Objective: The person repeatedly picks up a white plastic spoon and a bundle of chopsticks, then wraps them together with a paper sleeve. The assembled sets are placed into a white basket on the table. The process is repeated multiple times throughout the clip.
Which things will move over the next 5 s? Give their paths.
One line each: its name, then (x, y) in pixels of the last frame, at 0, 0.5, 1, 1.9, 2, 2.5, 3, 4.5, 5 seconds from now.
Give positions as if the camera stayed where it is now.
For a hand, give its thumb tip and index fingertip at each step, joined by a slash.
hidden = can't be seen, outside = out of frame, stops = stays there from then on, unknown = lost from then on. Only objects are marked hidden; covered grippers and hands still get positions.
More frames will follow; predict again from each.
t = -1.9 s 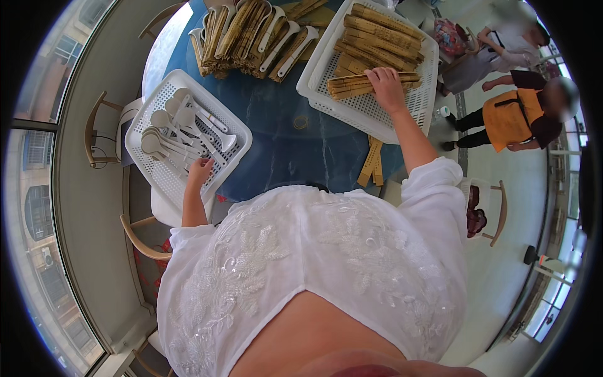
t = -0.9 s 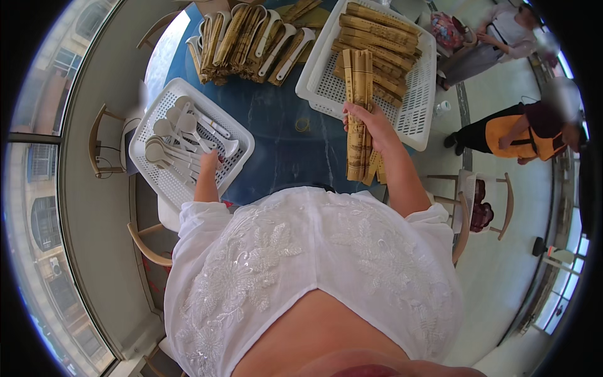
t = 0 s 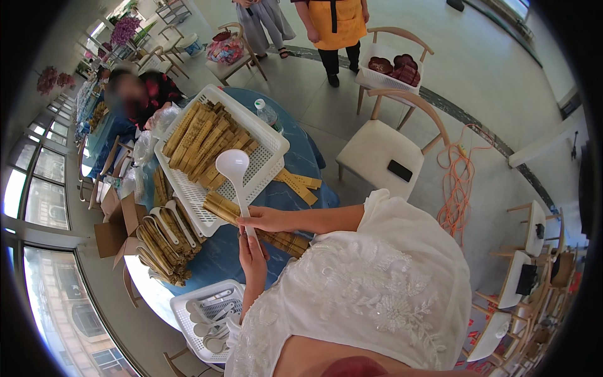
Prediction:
bundle of paper-sleeved chopsticks: (256, 225) (255, 225) (249, 229) (239, 230) (240, 230) (242, 233) (260, 225) (286, 238) (245, 259)
white plastic ladle: (241, 198) (243, 207) (242, 208) (232, 204) (231, 205) (236, 199) (415, 111) (262, 189) (190, 229)
left hand: (246, 236)/(255, 233) (254, 237)/(238, 226) (249, 245)/(244, 237) (244, 238)/(236, 239) (246, 239)/(238, 239) (245, 245)/(240, 243) (257, 234)/(254, 235) (288, 248)/(281, 247) (261, 262)/(254, 265)
right hand: (237, 222)/(240, 230) (237, 218)/(243, 230) (236, 216)/(238, 228) (232, 209)/(236, 222) (232, 210)/(236, 222) (236, 203)/(228, 210) (416, 116)/(400, 109) (270, 172)/(258, 170) (197, 219)/(194, 219)

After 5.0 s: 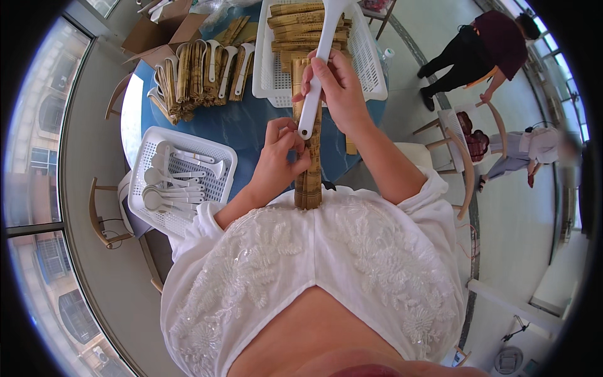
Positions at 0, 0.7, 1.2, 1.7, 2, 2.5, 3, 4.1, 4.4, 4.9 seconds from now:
bundle of paper-sleeved chopsticks: (307, 134) (308, 132) (311, 128) (308, 124) (307, 122) (309, 122) (306, 124) (305, 137) (307, 135) (295, 132)
white plastic ladle: (321, 58) (312, 67) (302, 74) (302, 91) (301, 90) (302, 89) (298, 93) (295, 122) (299, 119) (284, 117)
left hand: (304, 151)/(299, 148) (307, 156)/(303, 151) (308, 155)/(304, 150) (310, 152)/(304, 143) (308, 151)/(302, 144) (309, 151)/(305, 145) (307, 155)/(302, 148) (308, 160)/(300, 148) (308, 153)/(297, 133) (305, 155)/(311, 152)
right hand: (318, 62)/(308, 60) (302, 86)/(300, 81) (300, 107)/(300, 79) (299, 118)/(303, 80) (300, 100)/(308, 64) (301, 97)/(308, 77) (295, 96)/(305, 89) (293, 125)/(311, 85) (297, 120)/(315, 79) (282, 116)/(291, 82)

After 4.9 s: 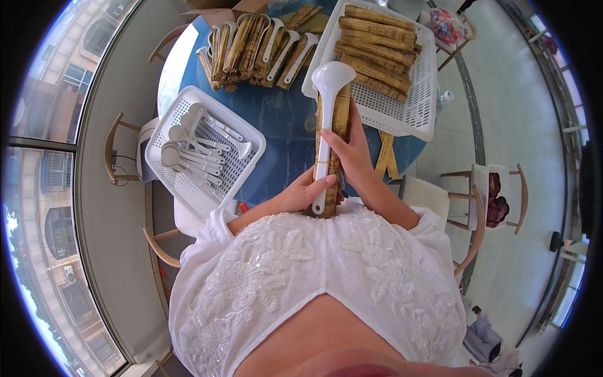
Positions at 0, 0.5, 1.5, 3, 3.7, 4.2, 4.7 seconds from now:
bundle of paper-sleeved chopsticks: (332, 149) (327, 139) (290, 50) (286, 55) stops
white plastic ladle: (326, 132) (323, 123) (296, 48) (293, 53) stops
left hand: (333, 175)/(340, 172) (330, 169)/(336, 165) (291, 80)/(279, 75) (278, 94)/(275, 78) (242, 168)/(233, 170) (244, 166)/(236, 163) (245, 139)/(237, 143)
right hand: (325, 130)/(345, 96) (325, 109)/(339, 87) (376, 125)/(374, 118) (361, 189)/(358, 185) (346, 186)/(343, 183) (351, 180)/(347, 179) (350, 176)/(345, 174)

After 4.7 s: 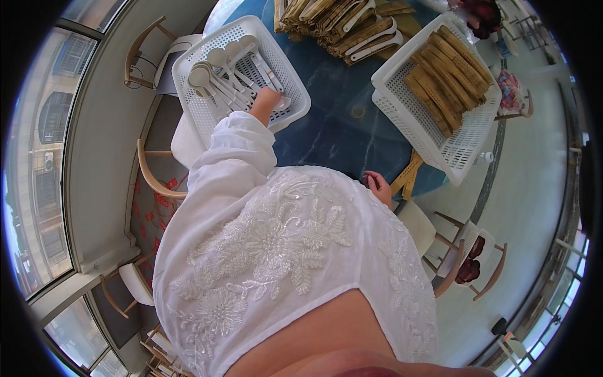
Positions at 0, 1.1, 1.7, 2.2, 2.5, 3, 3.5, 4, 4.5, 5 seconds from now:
white plastic ladle: (270, 84) (357, 154) (447, 185) (434, 202) (435, 199) (473, 177) (464, 151) (443, 167) (445, 187) (469, 181)
bundle of paper-sleeved chopsticks: (435, 97) (435, 97) (432, 99) (424, 103) (424, 100) (410, 117) (397, 124) (389, 124) (411, 128) (397, 126)
left hand: (282, 92)/(272, 93) (344, 151)/(350, 139) (420, 93)/(427, 87) (421, 101)/(430, 91) (421, 105)/(434, 89) (426, 120)/(422, 131) (385, 150)/(399, 127) (398, 124)/(422, 148) (411, 163)/(417, 131) (405, 162)/(406, 135)
right hand: (370, 177)/(366, 173) (360, 166)/(365, 162) (428, 189)/(417, 193) (415, 204)/(405, 208) (417, 201)/(407, 205) (460, 183)/(450, 169) (444, 156)/(433, 146) (426, 180)/(421, 166) (402, 191)/(416, 173) (463, 187)/(450, 169)

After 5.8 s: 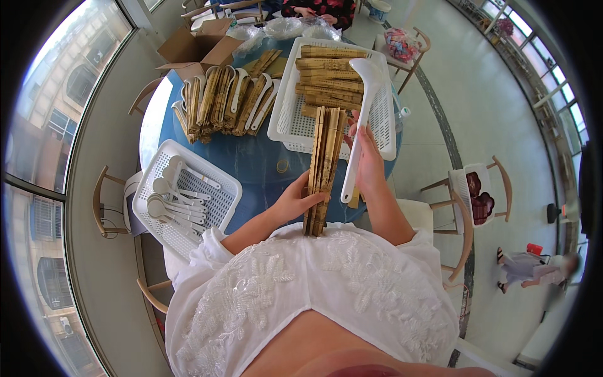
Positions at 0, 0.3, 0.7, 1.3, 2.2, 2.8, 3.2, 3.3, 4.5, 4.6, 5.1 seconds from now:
white plastic ladle: (362, 124) (354, 120) (346, 119) (343, 120) (343, 116) (343, 118) (344, 118) (344, 118) (325, 140) (324, 139) (328, 152)
left hand: (326, 195)/(325, 174) (325, 194)/(325, 172) (323, 193)/(317, 168) (318, 198)/(316, 190) (321, 196)/(317, 189) (319, 199)/(317, 194) (319, 198)/(320, 190) (318, 198)/(320, 189) (314, 196)/(316, 188) stops
right hand: (363, 126)/(352, 127) (354, 120)/(345, 111) (345, 118)/(337, 123) (342, 118)/(335, 130) (340, 116)/(333, 114) (339, 118)/(331, 117) (340, 116)/(334, 114) (341, 116)/(334, 114) (314, 152)/(322, 138) (315, 152)/(326, 144) (319, 169)/(328, 157)

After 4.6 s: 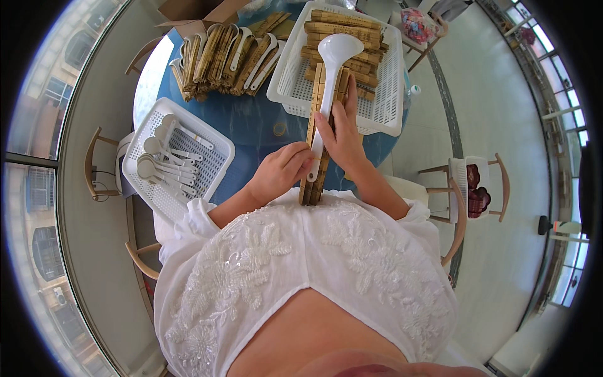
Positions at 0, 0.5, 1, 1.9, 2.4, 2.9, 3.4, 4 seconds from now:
white plastic ladle: (327, 103) (329, 117) (333, 119) (333, 114) (329, 114) (324, 115) (324, 120) (330, 131)
left hand: (308, 162)/(311, 154) (307, 162)/(312, 155) (310, 169)/(315, 158) (330, 185)/(324, 149) (329, 184)/(322, 146) (329, 183)/(319, 147) (327, 188)/(313, 147) (330, 188)/(317, 147)
right hand: (315, 115)/(329, 108) (317, 134)/(329, 122) (328, 130)/(332, 127) (325, 133)/(334, 135) (321, 135)/(333, 132) (329, 114)/(360, 83) (326, 83)/(347, 54) (329, 91)/(351, 59)

